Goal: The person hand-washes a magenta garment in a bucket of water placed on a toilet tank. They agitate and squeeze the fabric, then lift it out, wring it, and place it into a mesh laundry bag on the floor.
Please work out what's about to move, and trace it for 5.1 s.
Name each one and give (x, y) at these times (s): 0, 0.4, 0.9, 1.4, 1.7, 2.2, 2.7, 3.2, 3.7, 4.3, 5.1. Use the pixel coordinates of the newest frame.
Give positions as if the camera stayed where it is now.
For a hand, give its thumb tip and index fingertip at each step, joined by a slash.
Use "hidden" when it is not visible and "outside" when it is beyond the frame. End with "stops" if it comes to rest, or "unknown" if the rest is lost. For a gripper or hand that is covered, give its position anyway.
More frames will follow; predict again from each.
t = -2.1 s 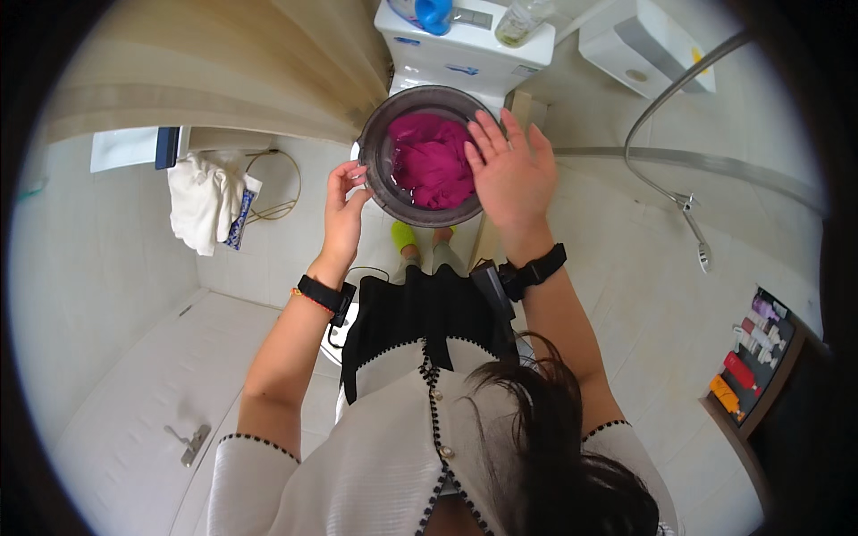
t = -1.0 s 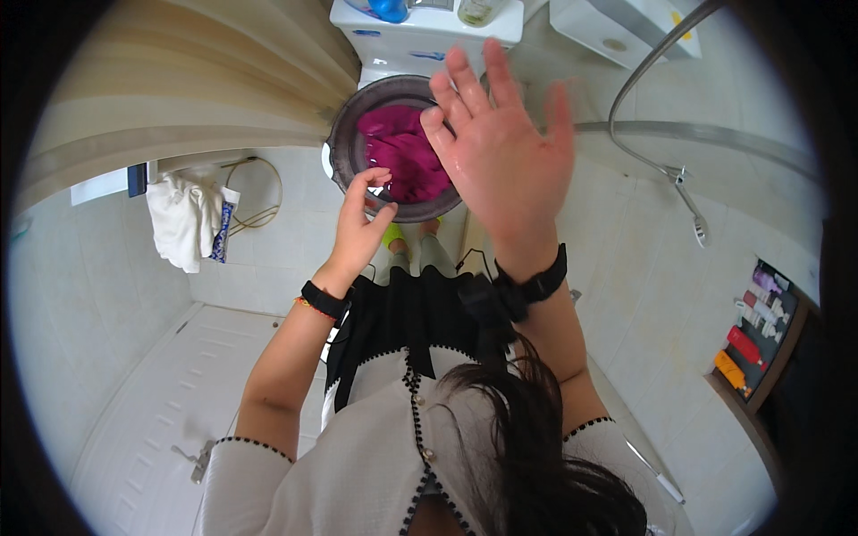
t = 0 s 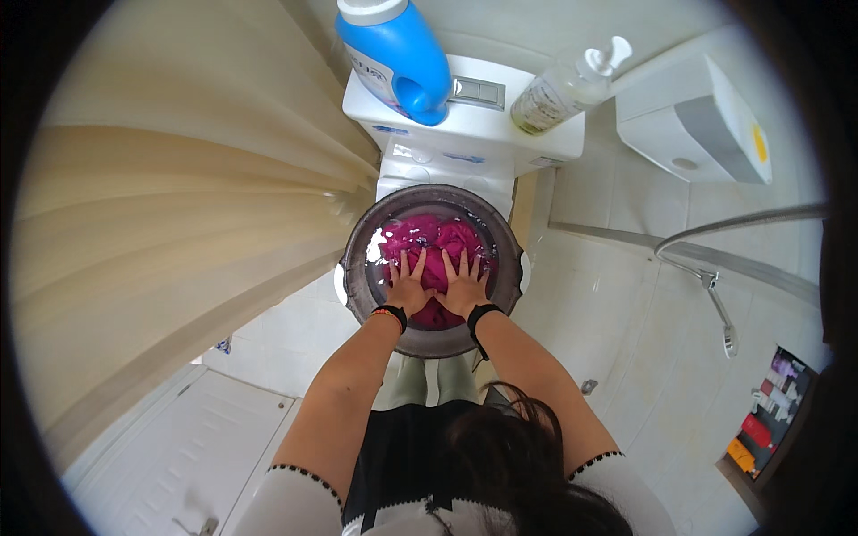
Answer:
magenta garment: (433, 261) (428, 249) (427, 271) (430, 287) (424, 278) (422, 254) (423, 244) (430, 266) (443, 277) (432, 255) (428, 263)
left hand: (436, 293)/(424, 249) (428, 265)/(417, 233) (432, 283)/(401, 247) (421, 340)/(407, 285) (399, 318)/(377, 280) (420, 308)/(410, 248) (409, 273)/(410, 236) (400, 286)/(410, 255) (418, 306)/(409, 280) (422, 307)/(422, 245) (407, 273)/(414, 243)
right hand: (434, 295)/(444, 251) (426, 268)/(437, 232) (444, 267)/(452, 246) (462, 323)/(471, 292) (451, 301)/(459, 268) (432, 287)/(433, 244) (437, 263)/(434, 227) (450, 274)/(451, 245) (470, 299)/(477, 271) (441, 297)/(439, 250) (448, 269)/(442, 237)

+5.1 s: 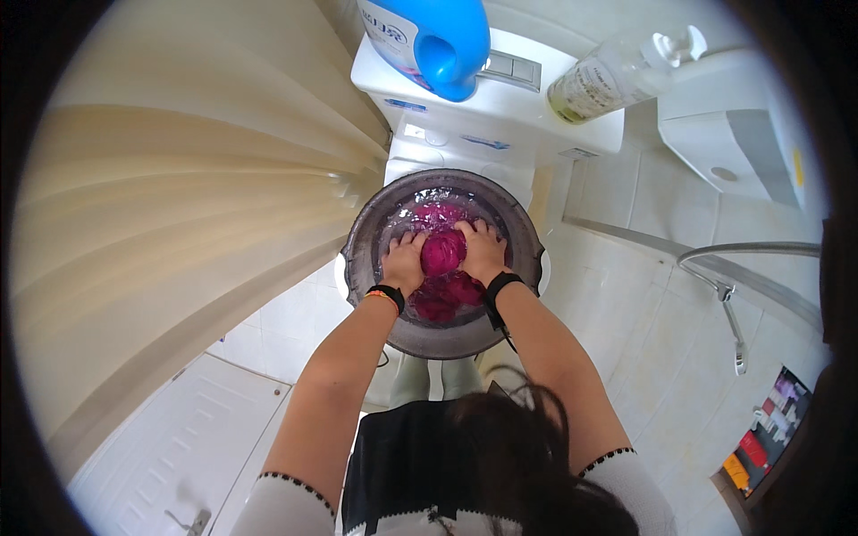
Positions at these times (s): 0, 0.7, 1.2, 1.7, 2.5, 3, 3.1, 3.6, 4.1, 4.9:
magenta garment: (441, 257) (454, 274) (443, 262) (440, 246) (445, 274) (443, 252) (443, 250) (434, 230) (431, 244) (439, 267)
left hand: (417, 268)/(427, 234) (422, 321)/(434, 278) (433, 312)/(430, 248) (421, 271)/(424, 234) (419, 309)/(420, 275) (430, 318)/(423, 248) (433, 312)/(426, 238) (416, 254)/(417, 218) (409, 262)/(414, 230) (415, 324)/(421, 292)
right hand: (462, 266)/(458, 229) (476, 310)/(472, 272) (448, 304)/(447, 243) (455, 257)/(445, 228) (466, 296)/(469, 285) (456, 300)/(453, 252) (453, 298)/(447, 243) (451, 242)/(439, 213) (454, 262)/(445, 222) (460, 308)/(463, 278)

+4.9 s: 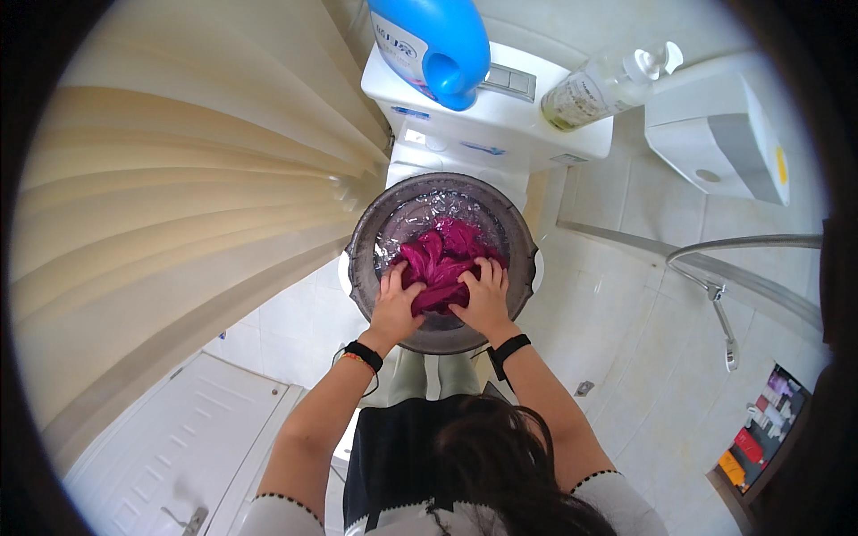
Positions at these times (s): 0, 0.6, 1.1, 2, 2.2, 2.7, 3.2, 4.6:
magenta garment: (440, 263) (436, 241) (437, 250) (438, 272) (436, 269) (435, 246) stops
left hand: (416, 317)/(423, 286) (436, 262)/(422, 223) (428, 267)/(422, 232) (428, 309)/(403, 249) (433, 314)/(408, 245) (440, 269)/(427, 226) (430, 251)/(424, 220) (418, 260)/(430, 224)
right hand: (459, 302)/(461, 273) (443, 260)/(448, 222) (446, 262)/(452, 226) (460, 299)/(466, 269) (454, 300)/(459, 245) (445, 259)/(442, 231) (445, 257)/(444, 224) (448, 271)/(441, 223)

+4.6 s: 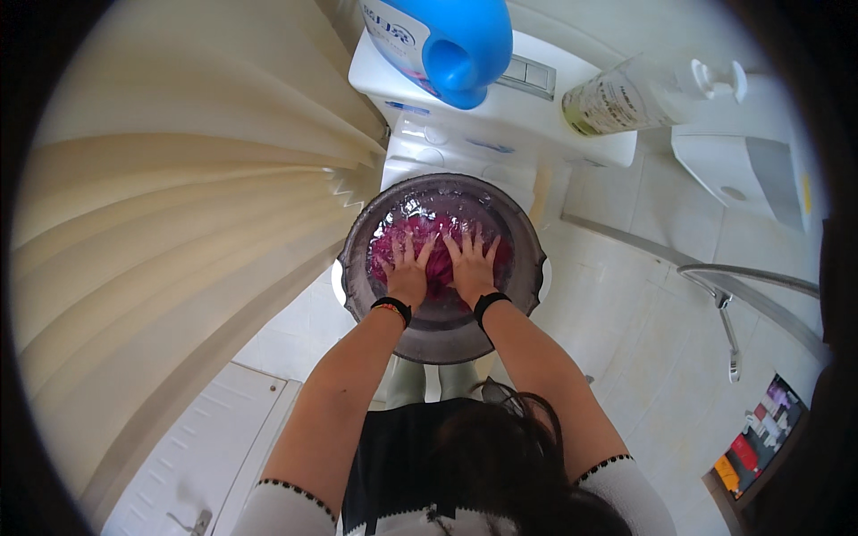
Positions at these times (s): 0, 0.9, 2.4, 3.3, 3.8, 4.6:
magenta garment: (438, 257) (443, 291) (441, 253) (441, 307) (438, 306) (445, 266)
left hand: (419, 273)/(432, 234) (408, 305)/(412, 274) (416, 256)/(435, 224) (406, 322)/(436, 292) (387, 333)/(421, 291) (429, 315)/(433, 247)
right hand: (452, 284)/(445, 233) (480, 294)/(475, 270) (453, 280)/(452, 220) (455, 337)/(457, 259) (468, 319)/(475, 281) (474, 291)/(459, 235)

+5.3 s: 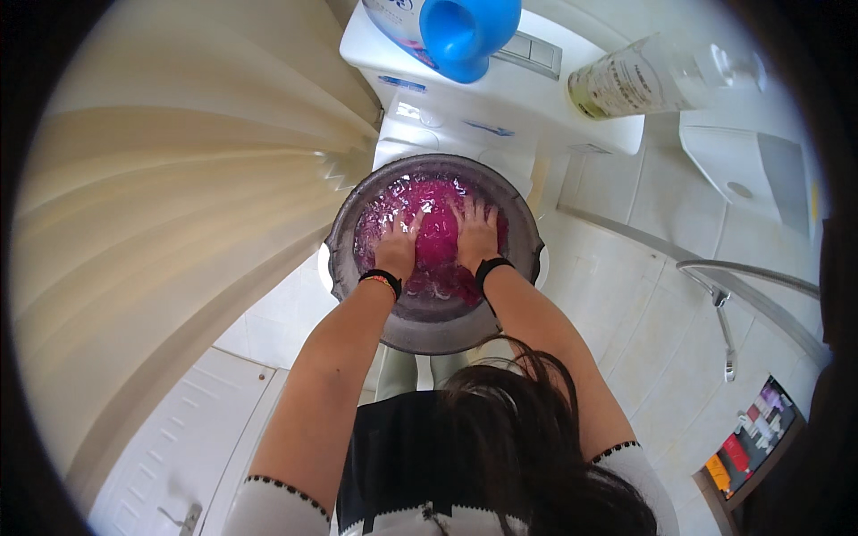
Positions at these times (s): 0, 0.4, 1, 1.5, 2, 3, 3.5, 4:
magenta garment: (436, 234) (438, 253) (438, 262) (441, 257) (437, 235) (436, 268) (444, 263) (438, 251)
left hand: (402, 246)/(423, 208) (394, 271)/(415, 223) (387, 299)/(411, 245) (405, 305)/(423, 245) (424, 274)/(419, 221) (409, 293)/(406, 247) (413, 284)/(417, 239) (419, 285)/(414, 243)
right hand: (460, 250)/(451, 199) (462, 275)/(469, 221) (479, 285)/(477, 245) (464, 303)/(460, 246) (453, 266)/(453, 214) (459, 294)/(462, 229) (483, 275)/(482, 224) (469, 289)/(475, 224)

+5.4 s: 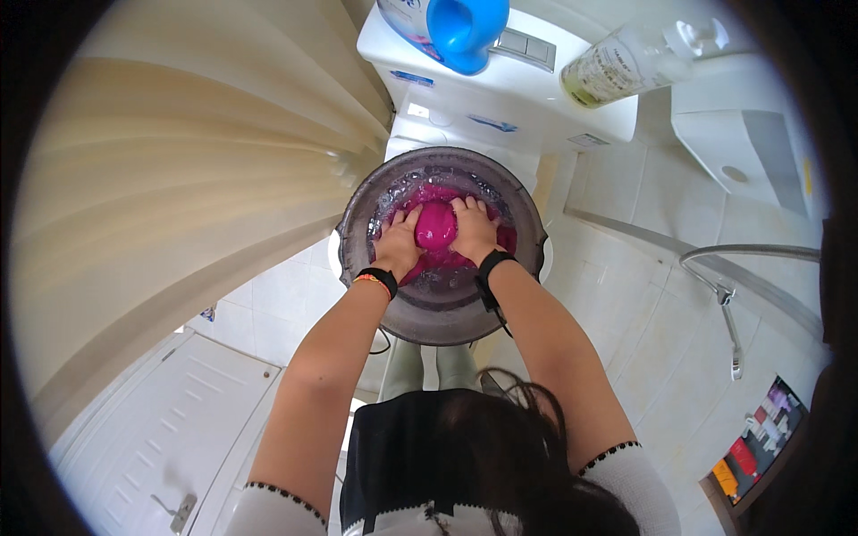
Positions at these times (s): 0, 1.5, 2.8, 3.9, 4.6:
magenta garment: (436, 229) (438, 224) (447, 282) (461, 286) (476, 271)
left hand: (421, 256)/(419, 207) (420, 251)/(423, 210) (436, 313)/(429, 254) (410, 267)/(462, 260) (457, 256)/(459, 242)
right hand: (456, 245)/(455, 207) (441, 261)/(435, 206) (450, 289)/(462, 250) (469, 291)/(500, 256) (506, 273)/(493, 253)

